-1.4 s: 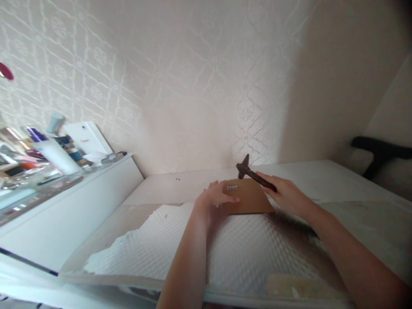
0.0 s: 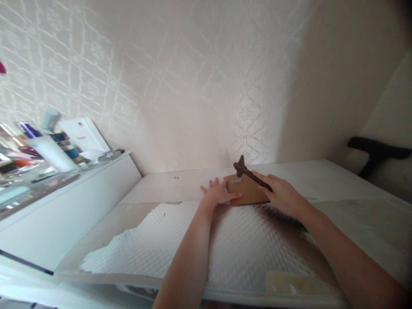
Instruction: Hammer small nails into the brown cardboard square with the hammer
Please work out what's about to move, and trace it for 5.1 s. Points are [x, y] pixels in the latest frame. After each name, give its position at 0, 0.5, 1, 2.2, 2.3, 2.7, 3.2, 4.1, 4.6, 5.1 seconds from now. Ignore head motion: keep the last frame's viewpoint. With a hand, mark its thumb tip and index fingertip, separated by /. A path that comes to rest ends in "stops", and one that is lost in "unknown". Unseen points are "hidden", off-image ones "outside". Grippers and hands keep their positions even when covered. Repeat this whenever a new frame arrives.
dark hammer with long handle: [265, 185] [265, 187] [267, 185] [267, 183] [267, 184] [269, 184] [274, 183] [270, 183] [267, 186] [272, 182]

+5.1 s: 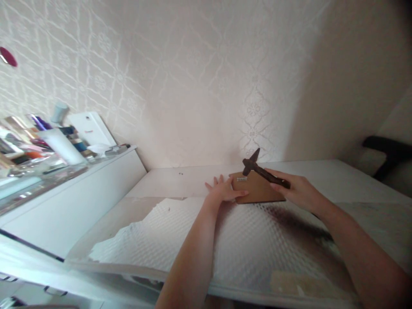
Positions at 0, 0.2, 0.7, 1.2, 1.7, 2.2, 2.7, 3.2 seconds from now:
dark hammer with long handle: [280, 181] [277, 181] [277, 183] [280, 181] [276, 181] [279, 180] [276, 183] [296, 175]
right hand: [272, 183]/[261, 170] [271, 182]/[262, 168] [271, 185]/[258, 171] [271, 185]/[260, 171] [271, 184]/[259, 169] [272, 181]/[264, 167] [270, 185]/[259, 171] [292, 176]/[289, 163]

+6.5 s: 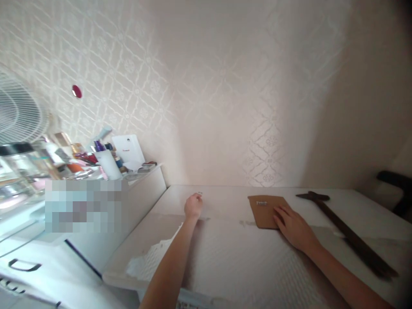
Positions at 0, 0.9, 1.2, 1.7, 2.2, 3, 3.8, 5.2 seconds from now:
dark hammer with long handle: [339, 223] [339, 223] [339, 223] [339, 223] [339, 223] [339, 223] [339, 223] [299, 203]
brown cardboard square: [270, 211] [270, 211] [270, 211] [267, 212] [265, 214] [265, 225] [264, 225] [265, 221]
small metal nail: hidden hidden [208, 189] [258, 197] [261, 198] [264, 208] [266, 211] [275, 211]
left hand: [198, 199]/[202, 197] [201, 192]/[201, 193] [207, 191]/[207, 192] [250, 195]/[250, 196] [250, 196]/[250, 193] [255, 207]/[255, 202] [258, 212]/[257, 206] [262, 233]/[247, 205]
right hand: [276, 217]/[275, 209] [277, 218]/[275, 209] [276, 217]/[275, 209] [274, 217]/[272, 212] [271, 214]/[270, 205] [269, 223]/[264, 213] [269, 223]/[263, 214] [291, 203]/[285, 187]

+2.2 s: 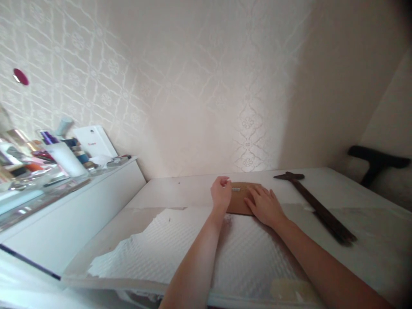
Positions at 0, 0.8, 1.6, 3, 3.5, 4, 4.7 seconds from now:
dark hammer with long handle: [313, 202] [313, 202] [313, 202] [273, 184] [261, 192] stops
brown cardboard square: [245, 198] [243, 209] [243, 209] [244, 206] [245, 200] stops
small metal nail: [229, 180] [235, 191] [236, 194] [240, 192] stops
left hand: [228, 182]/[228, 179] [234, 193]/[235, 188] [237, 197]/[237, 192] [238, 217]/[226, 192] [242, 209]/[229, 189] stops
right hand: [248, 198]/[249, 189] [245, 206]/[242, 198] [246, 207]/[241, 199] [265, 184]/[260, 170] [260, 194]/[247, 180] stops

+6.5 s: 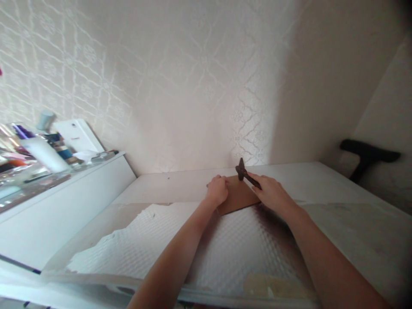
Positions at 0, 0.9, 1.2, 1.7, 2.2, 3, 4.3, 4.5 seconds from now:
dark hammer with long handle: [257, 185] [260, 184] [257, 185] [256, 186] [257, 186] [253, 186] [248, 191] [250, 189]
brown cardboard square: [236, 194] [232, 197] [227, 201] stops
small metal nail: hidden hidden [217, 179] [221, 186] [221, 190] stops
left hand: [223, 184]/[228, 183] [229, 209]/[232, 210] [217, 181]/[219, 180] [221, 187]/[224, 185] [224, 189]/[226, 187] [222, 186]/[224, 189] stops
right hand: [254, 187]/[247, 173] [257, 186]/[250, 173] [255, 188]/[247, 174] [254, 188]/[245, 175] [254, 188]/[245, 175] [247, 187]/[238, 173] [246, 194]/[229, 181] [245, 193]/[231, 179]

